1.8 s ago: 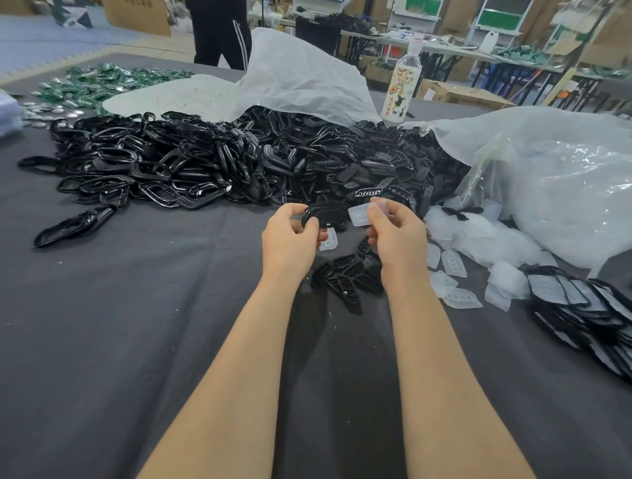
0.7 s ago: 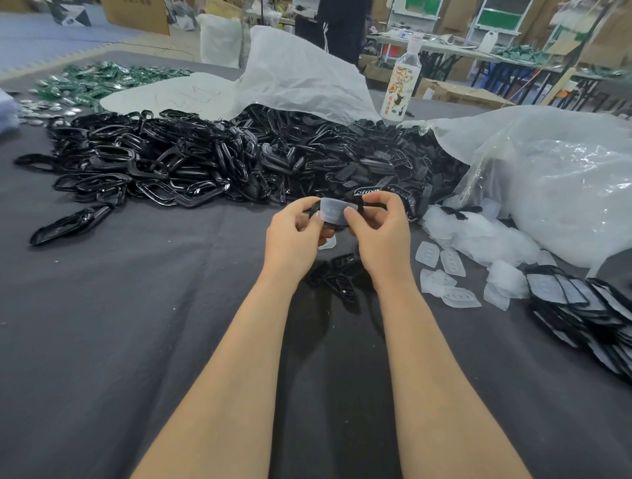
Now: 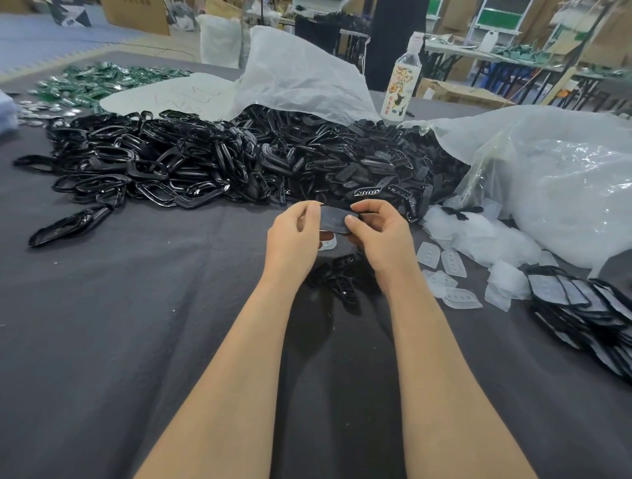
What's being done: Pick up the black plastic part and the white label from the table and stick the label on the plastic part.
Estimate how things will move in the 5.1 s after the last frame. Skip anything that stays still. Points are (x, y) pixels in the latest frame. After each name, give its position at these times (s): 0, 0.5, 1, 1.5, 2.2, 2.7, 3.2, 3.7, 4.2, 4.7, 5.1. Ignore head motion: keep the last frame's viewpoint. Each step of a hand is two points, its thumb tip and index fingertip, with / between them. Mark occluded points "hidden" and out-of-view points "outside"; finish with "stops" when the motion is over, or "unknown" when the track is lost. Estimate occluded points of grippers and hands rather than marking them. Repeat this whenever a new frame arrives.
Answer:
black oval plastic part: (336, 219) (333, 219) (326, 215) (323, 212) (307, 212) (322, 213) (330, 214) (322, 221) stops
translucent white label: (335, 219) (335, 219) (325, 215) (323, 211) (312, 208) (324, 210) (330, 213) (320, 222) stops
left hand: (316, 204)/(328, 206) (322, 215)/(322, 206) (321, 215)/(312, 211) (323, 213)/(314, 209) (313, 209)/(304, 203) (324, 211)/(317, 206) (329, 214)/(322, 209) (327, 217)/(327, 212) (325, 216)/(323, 209) (330, 217)/(326, 212) (322, 212)/(324, 210)
right hand: (345, 218)/(350, 206) (349, 215)/(348, 212) (362, 208)/(353, 203) (339, 211)/(342, 200) (325, 216)/(324, 208) (341, 207)/(341, 206) (342, 212)/(352, 203) (335, 219)/(338, 215) (335, 220)/(336, 218) (336, 219)/(332, 218) (333, 219)/(328, 216)

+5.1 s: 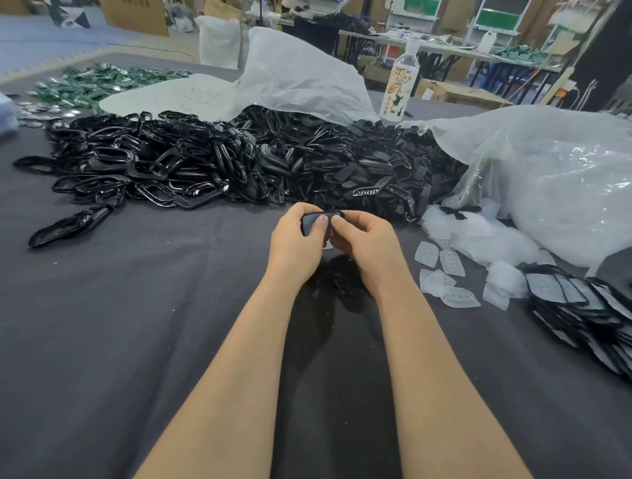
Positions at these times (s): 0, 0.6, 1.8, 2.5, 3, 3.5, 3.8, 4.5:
translucent white label: (317, 222) (319, 220) (332, 222) (322, 220) (316, 220) (326, 222) stops
left hand: (321, 212)/(323, 210) (320, 215)/(318, 211) (325, 224)/(333, 215) (319, 219)/(323, 211) (320, 222)/(318, 217) (306, 222)/(325, 210) (315, 218)/(325, 204) (308, 222)/(318, 205)
right hand: (332, 219)/(327, 216) (332, 226)/(326, 215) (347, 215)/(339, 214) (335, 225)/(330, 216) (326, 225)/(322, 217) (334, 222)/(330, 212) (341, 222)/(336, 215) (344, 225)/(341, 206)

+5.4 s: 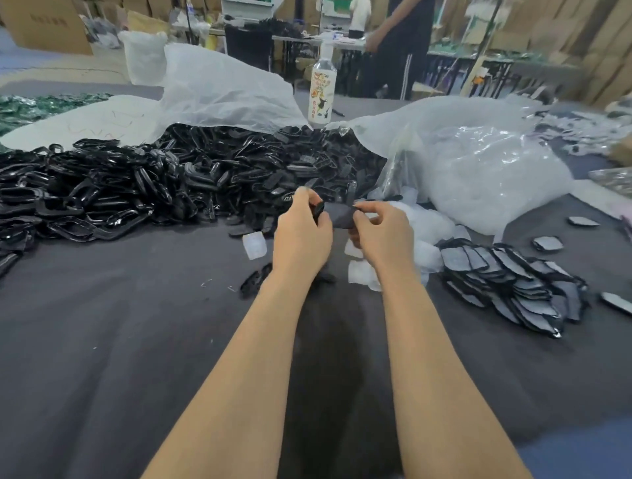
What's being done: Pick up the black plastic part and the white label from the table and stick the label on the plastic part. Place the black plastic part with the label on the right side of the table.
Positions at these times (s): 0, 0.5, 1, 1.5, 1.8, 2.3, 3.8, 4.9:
black oval plastic part: (337, 214) (511, 252) (482, 254) (455, 257) stops
translucent white label: (338, 214) (507, 253) (481, 256) (454, 258) stops
black oval plastic frame: hidden hidden hidden hidden (171, 222) (199, 203) (224, 220) (252, 221)
left hand: (321, 210)/(320, 203) (491, 240)/(475, 232) (431, 202)/(427, 198) (190, 231)/(194, 218) (155, 233)/(158, 218) (189, 207)/(201, 224) (223, 230)/(221, 226) (240, 229)/(245, 229)
right hand: (357, 213)/(349, 208) (538, 258)/(539, 253) (451, 213)/(454, 214) (245, 226)/(240, 206) (193, 234)/(184, 213) (226, 209)/(213, 203) (270, 222)/(269, 204) (265, 218)/(276, 209)

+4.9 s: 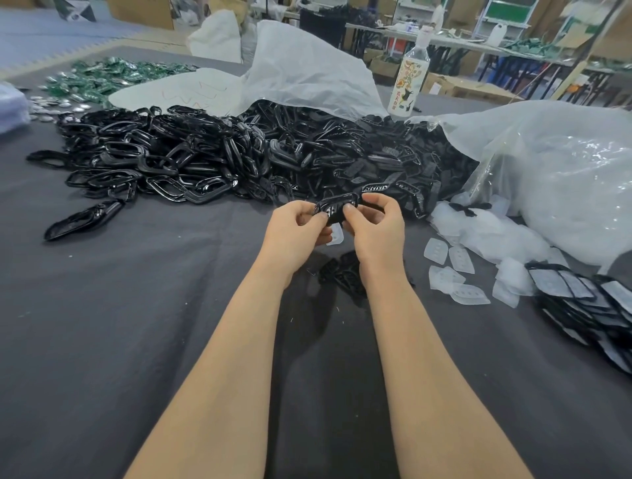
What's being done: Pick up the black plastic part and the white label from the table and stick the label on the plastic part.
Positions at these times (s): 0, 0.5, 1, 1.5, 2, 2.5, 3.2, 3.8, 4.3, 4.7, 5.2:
black oval plastic frame: (334, 206) (328, 211) (294, 192) (308, 201) (309, 202) (315, 203) (320, 204) (331, 207) stops
black plastic logo insert: (338, 208) (329, 211) (296, 192) (310, 201) (311, 202) (317, 203) (321, 205) (328, 205) (334, 205) stops
translucent white label: (335, 234) (335, 234) (335, 234) (328, 229) (328, 226) (357, 206) (333, 197) (335, 206) (388, 185) (391, 187) (370, 205)
left hand: (321, 213)/(328, 214) (313, 209)/(311, 208) (278, 198)/(279, 198) (291, 201)/(289, 200) (291, 202)/(290, 200) (297, 204)/(297, 201) (301, 204)/(302, 199) (318, 208)/(321, 204) (313, 209)/(315, 200) stops
right hand: (347, 205)/(360, 198) (340, 208)/(348, 212) (318, 236)/(331, 220) (332, 226)/(336, 225) (345, 222)/(343, 225) (369, 208)/(368, 201) (346, 195)/(347, 192) (350, 203)/(350, 199) (396, 198)/(403, 196) (396, 201)/(403, 197) (384, 214)/(382, 203)

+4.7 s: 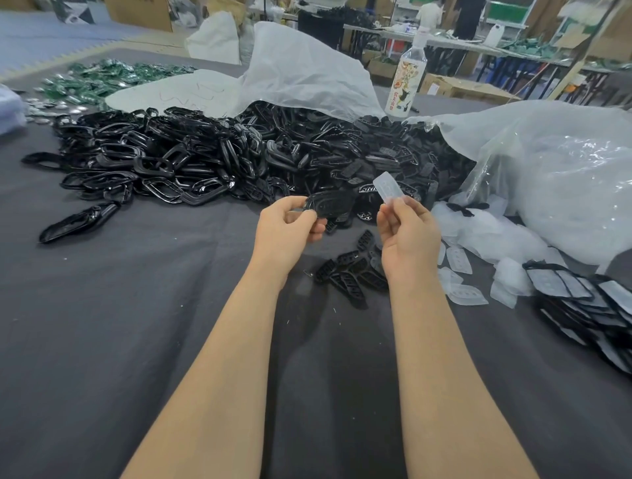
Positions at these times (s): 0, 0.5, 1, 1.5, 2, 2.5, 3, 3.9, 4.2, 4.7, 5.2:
black oval plastic frame: (331, 203) (329, 204) (334, 206) (330, 209) (325, 214) (328, 215) (329, 215) (333, 217) stops
black plastic logo insert: (332, 203) (331, 204) (334, 206) (331, 209) hidden hidden hidden (333, 217) stops
translucent white label: (388, 188) (368, 206) (343, 220) (360, 214) (332, 202) (332, 215) (332, 215) (334, 217) (334, 217) (340, 218) (335, 215)
left hand: (310, 213)/(311, 197) (310, 213)/(312, 198) (309, 207)/(315, 198) (313, 211)/(321, 212) (308, 212)/(310, 202) (313, 213)/(318, 201) (314, 214)/(321, 204) (318, 215)/(324, 207) (318, 215)/(326, 207) (328, 217)/(338, 211) (324, 218)/(332, 212)
right hand: (393, 202)/(401, 198) (382, 215)/(379, 204) (354, 200)/(347, 209) (368, 205)/(354, 207) (348, 201)/(346, 195) (349, 206)/(348, 205) (347, 208)/(345, 208) (346, 212)/(348, 205) (348, 210)/(346, 208) (335, 212)/(338, 209) (343, 205)/(335, 207)

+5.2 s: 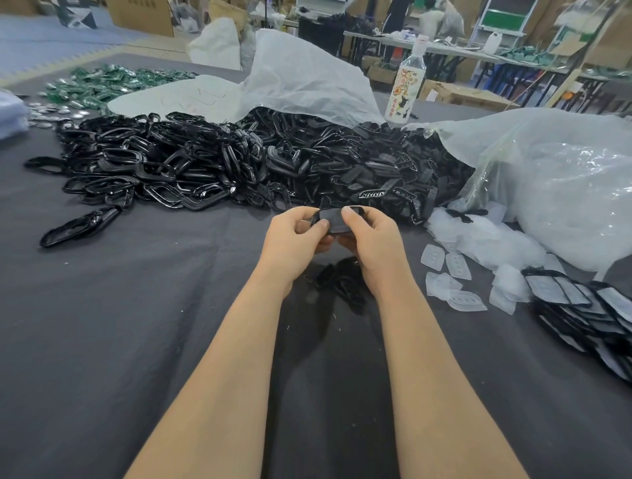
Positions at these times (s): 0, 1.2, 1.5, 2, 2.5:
black oval plastic frame: (336, 220) (327, 225) (327, 222) (329, 226) (364, 216)
black plastic logo insert: (336, 220) (327, 225) (327, 222) (329, 226) (364, 216)
translucent white label: (335, 220) (327, 225) (328, 222) (330, 226) (365, 216)
left hand: (324, 223)/(332, 217) (314, 227)/(319, 218) (323, 228)/(317, 210) (313, 229)/(323, 216) (346, 213)/(344, 205)
right hand: (343, 211)/(335, 212) (336, 230)/(336, 220) (335, 230)/(335, 221) (341, 224)/(336, 224) (380, 218)/(379, 213)

